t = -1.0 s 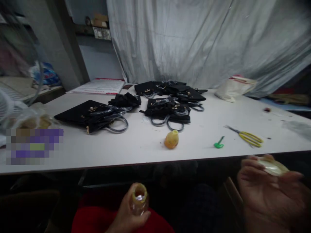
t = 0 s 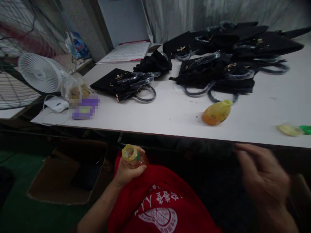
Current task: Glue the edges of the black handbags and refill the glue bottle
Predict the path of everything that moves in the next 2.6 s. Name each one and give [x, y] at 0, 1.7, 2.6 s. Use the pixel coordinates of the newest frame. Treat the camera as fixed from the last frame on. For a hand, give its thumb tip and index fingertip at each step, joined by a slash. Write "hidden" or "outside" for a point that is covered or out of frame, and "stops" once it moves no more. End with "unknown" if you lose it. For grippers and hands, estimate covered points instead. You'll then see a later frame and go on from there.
clear plastic glue bottle with green label: [135, 158] [146, 156] [193, 153]
left hand: [143, 165]/[139, 151] [159, 167]/[154, 150] [209, 176]/[201, 149]
right hand: [219, 158]/[216, 149] [206, 193]/[205, 194] [187, 174]/[188, 147]

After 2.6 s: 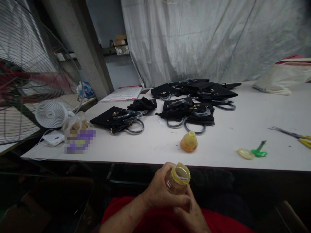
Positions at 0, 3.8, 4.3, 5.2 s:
clear plastic glue bottle with green label: [177, 181] [209, 144] [206, 143] [201, 143]
small yellow squeeze bottle: [189, 142] [149, 147] [160, 162] [165, 163]
left hand: [189, 204]/[181, 175] [161, 164]/[152, 138] [171, 182]/[162, 152] [175, 183]/[167, 154]
right hand: [173, 207]/[176, 176] [200, 154]/[203, 131] unknown

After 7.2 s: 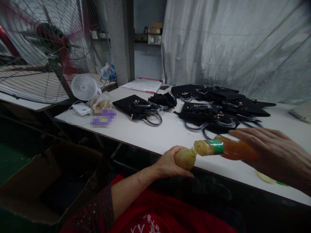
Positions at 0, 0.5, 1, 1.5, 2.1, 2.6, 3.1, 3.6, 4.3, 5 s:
right hand: [239, 146]/[230, 134] [242, 147]/[233, 135] [243, 147]/[235, 135] [242, 148]/[235, 134] [245, 149]/[238, 134] [246, 149]/[238, 134] [246, 150]/[239, 135] [246, 150]/[238, 135] [245, 150]/[238, 135] [243, 151]/[237, 136]

